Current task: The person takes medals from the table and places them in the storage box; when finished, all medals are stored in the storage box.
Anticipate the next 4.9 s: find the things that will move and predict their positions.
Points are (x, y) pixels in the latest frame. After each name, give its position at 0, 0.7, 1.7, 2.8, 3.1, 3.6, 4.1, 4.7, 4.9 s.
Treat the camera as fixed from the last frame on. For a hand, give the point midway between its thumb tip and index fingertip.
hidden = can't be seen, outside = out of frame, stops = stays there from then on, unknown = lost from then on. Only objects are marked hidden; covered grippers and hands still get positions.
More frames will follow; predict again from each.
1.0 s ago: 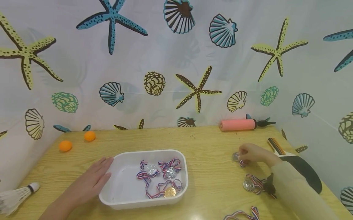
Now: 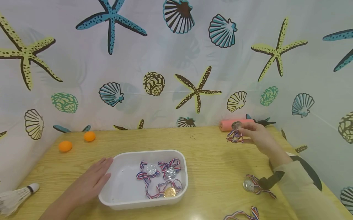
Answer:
silver medal with striped ribbon: (237, 127) (216, 133) (157, 167) (146, 189) (147, 191) (146, 189) stops
right hand: (223, 127) (204, 132) (155, 161) (144, 177) (144, 178) (144, 177) (148, 169) (190, 159) (208, 159)

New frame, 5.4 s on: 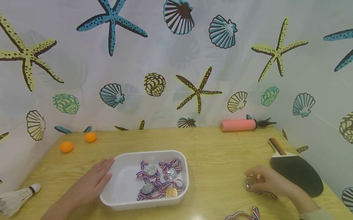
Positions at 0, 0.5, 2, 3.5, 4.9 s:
silver medal with striped ribbon: (249, 185) (250, 186) (249, 155) (197, 150) (132, 162)
right hand: (231, 173) (233, 178) (233, 151) (188, 144) (132, 155)

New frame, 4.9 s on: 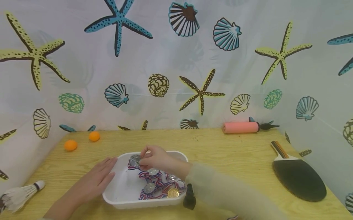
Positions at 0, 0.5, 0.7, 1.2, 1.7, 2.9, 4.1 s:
silver medal with striped ribbon: (135, 161) (126, 164) (125, 165) (128, 166) (129, 175) (126, 176) (126, 176)
right hand: (135, 154) (127, 157) (127, 157) (127, 156) (129, 166) (132, 158) (217, 185)

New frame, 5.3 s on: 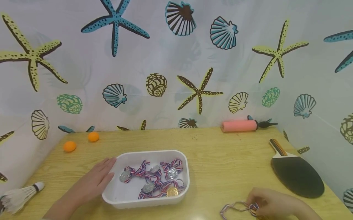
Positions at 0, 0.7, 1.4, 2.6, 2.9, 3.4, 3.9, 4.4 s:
gold medal with striped ribbon: (254, 211) (253, 203) (240, 185) (219, 161) (208, 158) (178, 163) (143, 179) (123, 182)
right hand: (236, 199) (234, 184) (229, 170) (209, 147) (199, 145) (173, 148) (144, 162) (127, 165)

